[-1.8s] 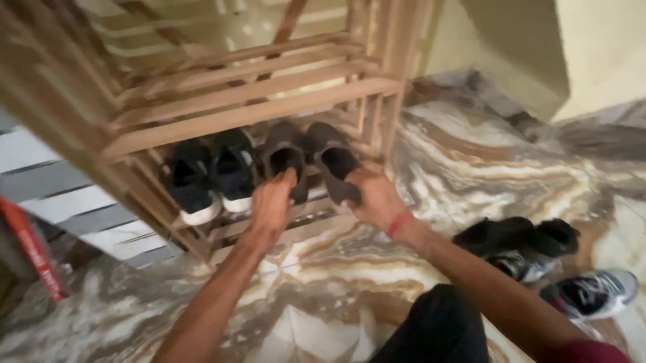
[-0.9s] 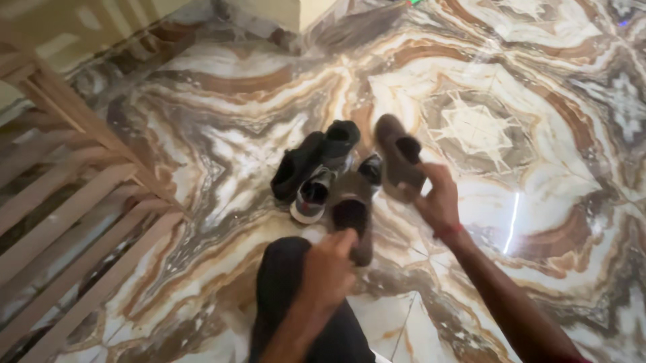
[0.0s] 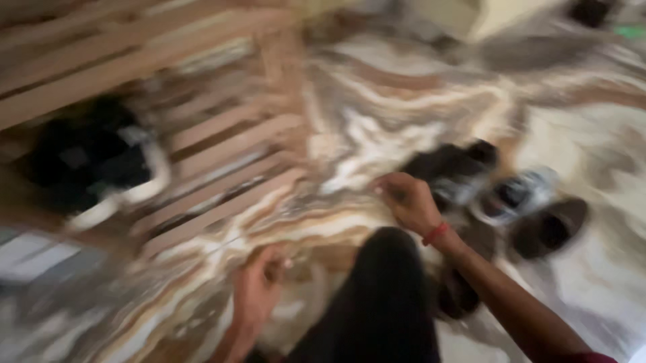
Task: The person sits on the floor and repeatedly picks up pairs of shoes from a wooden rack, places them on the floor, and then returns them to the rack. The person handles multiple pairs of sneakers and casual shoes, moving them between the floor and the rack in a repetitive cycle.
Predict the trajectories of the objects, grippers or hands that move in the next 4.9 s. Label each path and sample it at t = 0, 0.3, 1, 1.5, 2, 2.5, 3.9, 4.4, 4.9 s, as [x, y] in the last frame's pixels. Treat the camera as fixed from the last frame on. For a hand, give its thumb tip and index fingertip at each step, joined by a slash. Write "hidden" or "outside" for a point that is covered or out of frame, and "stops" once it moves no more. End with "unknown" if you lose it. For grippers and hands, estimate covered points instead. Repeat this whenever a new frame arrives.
black sneaker with white stripes: [66, 171] [66, 171] [44, 157] [196, 236] [392, 184] [418, 182] stops
black sneaker with white stripes: [121, 151] [121, 151] [133, 127] [295, 185] [454, 174] [484, 196] stops
blue and white sneaker: [515, 196] [515, 196] [515, 196] [515, 196] [515, 196] [515, 196] [543, 188] [545, 189] [533, 196]
left hand: [287, 259]/[285, 253] [137, 235]/[113, 211] [102, 202]/[76, 179] [227, 284]/[211, 271] [386, 210]/[386, 194] [394, 220]/[390, 200] [432, 226]/[441, 215] [450, 211]/[456, 202] [433, 237]/[448, 215]
right hand: [379, 193]/[374, 186] [241, 180]/[224, 161] [156, 165]/[146, 143] [326, 232]/[334, 206] [468, 215]/[488, 198] [511, 247]/[520, 241] [507, 219]/[517, 207] [525, 203]/[536, 201] [467, 188]/[474, 194]

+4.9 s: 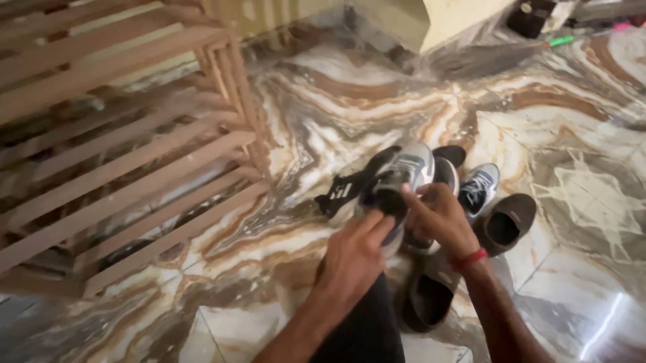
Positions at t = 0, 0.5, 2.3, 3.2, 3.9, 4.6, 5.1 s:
blue and white sneaker: [398, 192] [238, 210] hidden [112, 276] [62, 242] [77, 239] [108, 249]
blue and white sneaker: [477, 191] [477, 191] [508, 137] [161, 227] [123, 215] [125, 214] [147, 220]
left hand: [380, 244]/[391, 222] [258, 292]/[231, 273] unknown
right hand: [408, 193]/[417, 197] [284, 245]/[294, 204] [471, 182]/[473, 183] [192, 256]/[182, 247] [149, 237]/[130, 234] [147, 234]/[126, 226] [214, 250]/[203, 228]

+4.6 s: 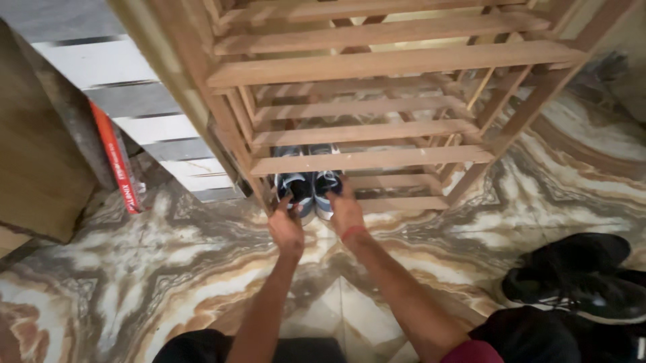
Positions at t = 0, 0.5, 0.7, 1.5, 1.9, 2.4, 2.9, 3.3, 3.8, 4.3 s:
black sneaker with white stripes: [580, 295] [580, 295] [580, 295] [578, 313] [564, 294] [447, 280] [367, 220] [308, 159] [292, 147] [295, 149]
black sneaker with white stripes: outside outside outside outside outside [610, 275] [455, 207] [372, 158] [350, 145] [349, 148]
blue and white sneaker: [293, 184] [308, 206] stops
blue and white sneaker: [327, 182] [340, 197] stops
left hand: [294, 208]/[290, 197] [343, 253]/[337, 237] [414, 284]/[418, 271] [516, 305]/[522, 304] [496, 302]/[508, 299] [417, 309]/[426, 299] [340, 275]/[350, 259] [314, 195]/[319, 178] [311, 183]/[312, 167] [313, 182]/[307, 158]
right hand: [335, 208]/[326, 193] [404, 269]/[404, 244] [536, 319]/[544, 302] outside outside [595, 355]/[610, 344] [460, 280]/[471, 262] [375, 203]/[377, 181] [352, 190]/[352, 170] [349, 189]/[348, 165]

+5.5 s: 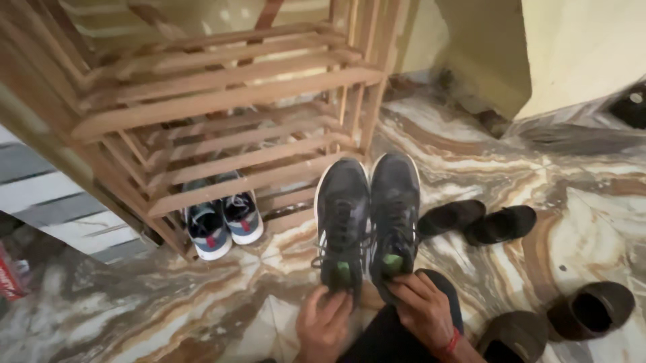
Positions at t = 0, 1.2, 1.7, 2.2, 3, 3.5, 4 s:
black sneaker with white stripes: [341, 224] [182, 160] [165, 158] [170, 166] stops
black sneaker with white stripes: [394, 222] [238, 146] [221, 147] [221, 154] stops
all-black shoe: [450, 219] [450, 219] [450, 219] [450, 219] [450, 219] [468, 210] [439, 225]
all-black shoe: [501, 225] [501, 225] [501, 225] [501, 225] [527, 212] [513, 231] [498, 226]
left hand: [342, 313]/[346, 295] [193, 197]/[194, 181] [176, 186]/[175, 168] [223, 218]/[211, 198] [431, 234]/[447, 222] [432, 235]/[449, 219] [415, 248]/[418, 246]
right hand: [402, 299]/[389, 284] [232, 184]/[230, 163] [220, 177]/[210, 155] [314, 226]/[309, 201] [486, 237]/[500, 222] [469, 257]/[486, 249] [460, 259]/[470, 250]

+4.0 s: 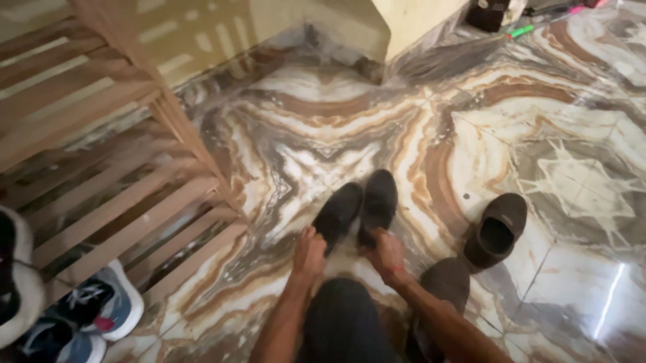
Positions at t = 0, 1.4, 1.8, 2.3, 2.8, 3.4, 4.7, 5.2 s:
brown loafer: [440, 299] hidden hidden hidden hidden hidden [432, 317] [425, 297]
brown loafer: [496, 231] hidden hidden hidden hidden hidden [492, 235] [459, 208]
all-black shoe: [336, 216] outside outside [31, 331] [39, 235] [45, 220] [55, 239] [55, 239]
all-black shoe: [378, 207] [152, 329] [153, 325] [82, 292] [80, 210] [95, 191] [92, 212] [92, 212]
left hand: [320, 252]/[323, 248] outside outside outside [112, 262]/[102, 259] [116, 249]/[101, 238] outside [440, 335]/[441, 333]
right hand: [362, 248]/[369, 233] outside outside [169, 361]/[154, 352] [132, 250]/[122, 221] [136, 230]/[123, 203] [464, 268]/[477, 253] [436, 237]/[443, 226]

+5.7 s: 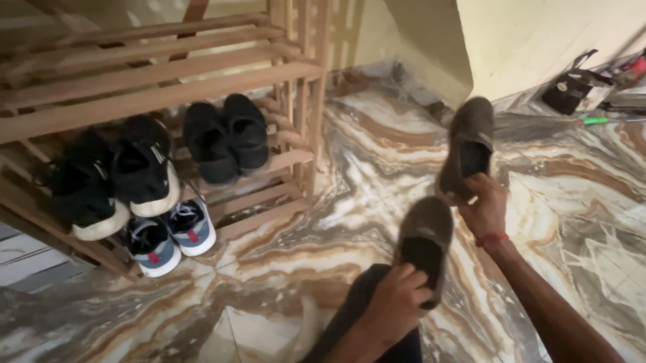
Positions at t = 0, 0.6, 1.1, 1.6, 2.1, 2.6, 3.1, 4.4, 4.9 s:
brown loafer: [423, 250] [277, 240] [226, 258] [161, 236] [89, 82] [119, 64] [92, 70] stops
brown loafer: [467, 149] [327, 188] [268, 225] [213, 187] [161, 60] [170, 54] [147, 56] stops
left hand: [423, 313]/[423, 308] [301, 331]/[303, 300] [277, 347]/[272, 313] [241, 331]/[242, 297] [162, 147]/[161, 128] [137, 87]/[138, 67] [135, 147]/[54, 103] [233, 343]/[230, 337] [183, 259]/[170, 240]
right hand: [453, 192]/[462, 189] [354, 253]/[348, 247] [304, 300]/[287, 294] [286, 274]/[269, 271] [211, 126]/[198, 106] [190, 81]/[179, 52] [189, 109]/[180, 46] [284, 290]/[280, 285] [281, 283]/[281, 273]

